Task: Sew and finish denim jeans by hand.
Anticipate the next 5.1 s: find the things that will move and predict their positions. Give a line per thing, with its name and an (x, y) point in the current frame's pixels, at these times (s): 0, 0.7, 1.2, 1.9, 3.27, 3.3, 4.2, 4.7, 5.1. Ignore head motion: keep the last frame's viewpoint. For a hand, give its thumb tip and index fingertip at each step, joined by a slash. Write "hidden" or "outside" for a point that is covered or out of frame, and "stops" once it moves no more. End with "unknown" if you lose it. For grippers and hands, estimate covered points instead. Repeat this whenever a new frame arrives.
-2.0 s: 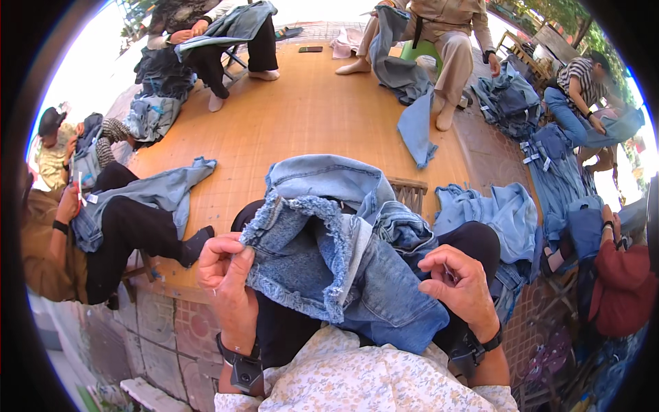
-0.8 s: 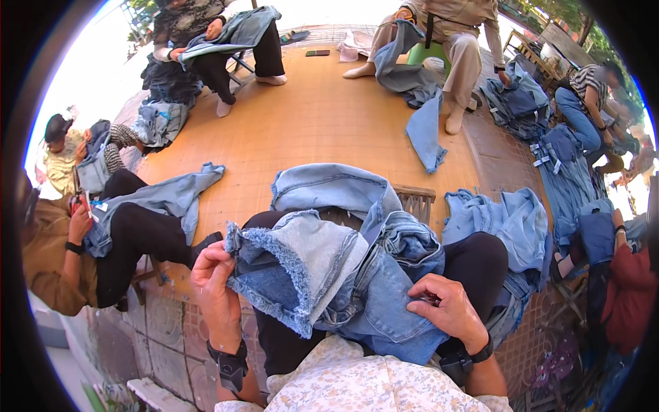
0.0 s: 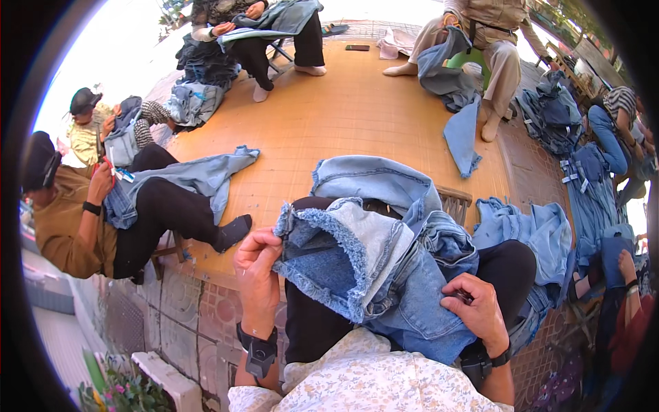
light blue jeans with frayed hems: (376, 257) (380, 260) (388, 259) (393, 258) (398, 251) (398, 252) (404, 247) stops
small metal thread snips: (462, 297) (464, 294) (463, 296) (460, 293) (467, 306) (467, 306) (428, 295) (537, 331) (515, 318)
left hand: (276, 244)/(275, 242) (292, 268)/(278, 248) (321, 262)/(317, 263) (282, 247)/(281, 237) (362, 266)/(381, 259) (360, 266)/(380, 257) (386, 291)/(397, 293) (364, 265)/(372, 257) (386, 292)/(362, 235)
right hand: (442, 303)/(448, 292) (444, 300)/(449, 291) (444, 300)/(449, 292) (440, 298)/(444, 288) (440, 312)/(449, 297) (440, 312)/(449, 297) (413, 295)/(421, 285) (523, 327)/(529, 327) (497, 316)/(503, 305)

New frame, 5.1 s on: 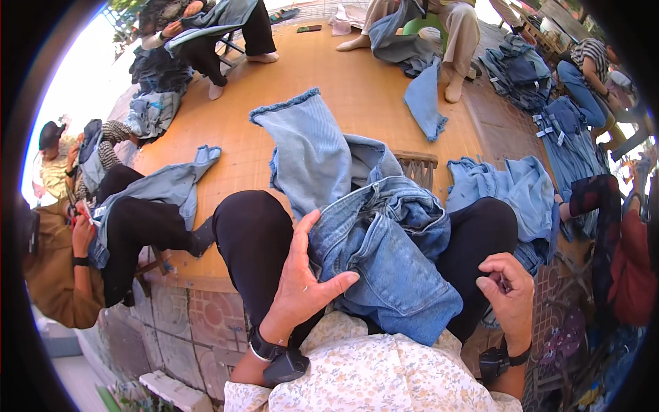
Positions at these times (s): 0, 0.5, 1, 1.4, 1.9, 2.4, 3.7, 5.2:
light blue jeans with frayed hems: (366, 225) (359, 221) (362, 243) (373, 243) (366, 210) (380, 219) (405, 232) (392, 234)
small metal thread snips: (501, 282) (417, 298) (407, 305) (415, 303) (431, 272) (464, 269) (514, 317) (429, 296)
left hand: (350, 271)/(316, 214) (303, 257)/(292, 221) (391, 216)/(370, 185) (387, 209)/(376, 219) (407, 231)/(395, 255) (389, 224)/(400, 237) (383, 238)/(396, 209) (376, 240)/(386, 226)
right hand: (480, 281)/(486, 269) (403, 312)/(395, 288) (391, 319)/(386, 298) (401, 316)/(397, 300) (407, 263)/(412, 254) (438, 264)/(440, 252) (499, 313)/(502, 309) (426, 300)/(431, 296)

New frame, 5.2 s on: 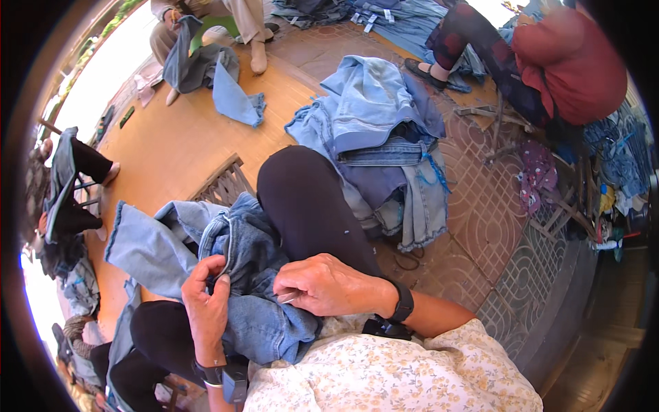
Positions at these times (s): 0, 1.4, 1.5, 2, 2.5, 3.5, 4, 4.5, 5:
light blue jeans with frayed hems: (232, 263) (221, 270) (233, 264) (238, 265) (234, 266) (211, 277) (200, 294) (196, 294) (210, 291)
small metal thread snips: (289, 297) (417, 258) hidden hidden hidden (336, 252) (286, 262) (273, 272) (280, 257)
left hand: (223, 279)/(222, 261) (229, 291)/(225, 274) (226, 289)/(223, 273) (227, 287)/(223, 272) (224, 288)/(222, 275) (241, 327)/(234, 321) (254, 368)/(242, 366) (264, 366)/(255, 363) (210, 340)/(195, 317)
right hand: (291, 302)/(291, 296) (405, 264)/(412, 264) (437, 279)/(438, 278) (426, 267)/(424, 263) (430, 245)/(421, 239) (305, 250)/(300, 240) (265, 272)/(252, 258) (248, 286)/(236, 266) (270, 282)/(240, 250)

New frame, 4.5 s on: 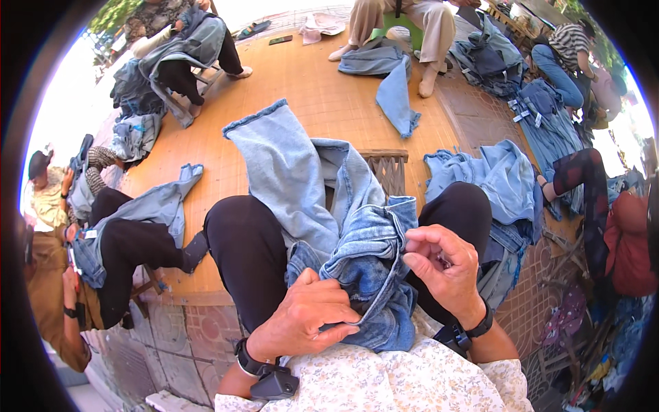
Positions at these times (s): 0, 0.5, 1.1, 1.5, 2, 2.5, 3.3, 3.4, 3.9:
light blue jeans with frayed hems: (345, 232) (341, 237) (341, 243) (343, 239) (335, 236) (340, 235) (328, 233) (330, 231) (354, 219)
small metal thread snips: (442, 259) (438, 251) (450, 255) (437, 283) (376, 299) (391, 285) (412, 265) (403, 258) (474, 156)
left hand: (355, 331)/(352, 323) (323, 278)/(318, 249) (352, 318)/(349, 258) (351, 305)/(353, 249) (357, 303)/(359, 255) (336, 280)/(331, 239) (330, 297)/(311, 251) (327, 299)/(311, 257) (292, 189)/(297, 155)
right hand: (406, 256)/(411, 236) (408, 265)/(409, 226) (425, 258)/(427, 222) (404, 285)/(406, 272) (368, 286)/(359, 280) (482, 298)/(490, 302) (391, 263)/(394, 239) (385, 257)/(388, 239) (445, 151)/(443, 149)

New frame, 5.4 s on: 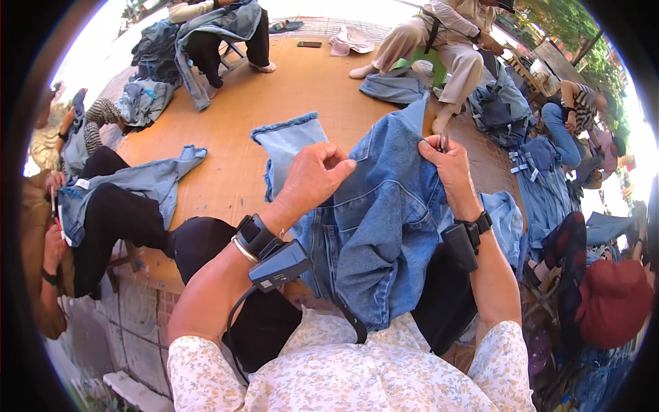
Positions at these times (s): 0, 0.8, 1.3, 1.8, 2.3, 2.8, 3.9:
light blue jeans with frayed hems: (373, 211) (380, 192) (372, 184) (374, 182) (376, 184) (376, 173) (390, 168)
small metal thread snips: (444, 143) (481, 154) (469, 160) (445, 167) (477, 161) (469, 167) (476, 155)
left hand: (351, 166)/(342, 169) (324, 142)/(332, 141) (300, 138)/(307, 138) (306, 140)/(311, 142) (311, 146)/(316, 150) (310, 148)/(312, 150) (350, 160)/(345, 158)
right hand: (417, 145)/(418, 147) (463, 148)/(461, 152) (446, 154)/(448, 149) (422, 165)/(426, 162) (455, 148)/(455, 158) (444, 163)/(448, 175) (456, 149)/(456, 156)

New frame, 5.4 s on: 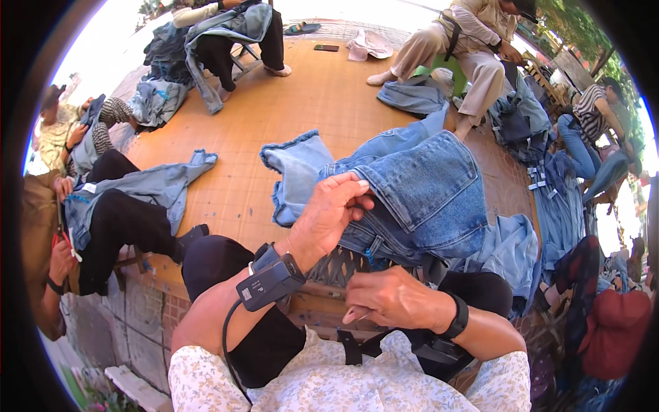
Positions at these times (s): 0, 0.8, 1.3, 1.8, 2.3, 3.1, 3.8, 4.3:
light blue jeans with frayed hems: (396, 194) (427, 189) (426, 192) (433, 186) (416, 189) (405, 200) (397, 199) (398, 199)
small metal thread snips: (362, 315) (397, 230) (395, 226) (393, 222) (422, 201) (479, 198) (465, 214) (452, 227)
left hand: (364, 184)/(372, 185) (371, 193)/(366, 204) (362, 181)/(362, 187) (379, 196)/(387, 181) (359, 182)/(369, 154) (386, 182)/(383, 183) (386, 222)/(381, 198) (397, 221)/(400, 210)
right hand: (361, 313)/(361, 305) (403, 222)/(408, 216) (349, 312)/(353, 304) (397, 221)/(412, 193) (428, 198)/(428, 184) (452, 195)/(450, 193) (430, 234)/(436, 216) (418, 238)/(425, 220)

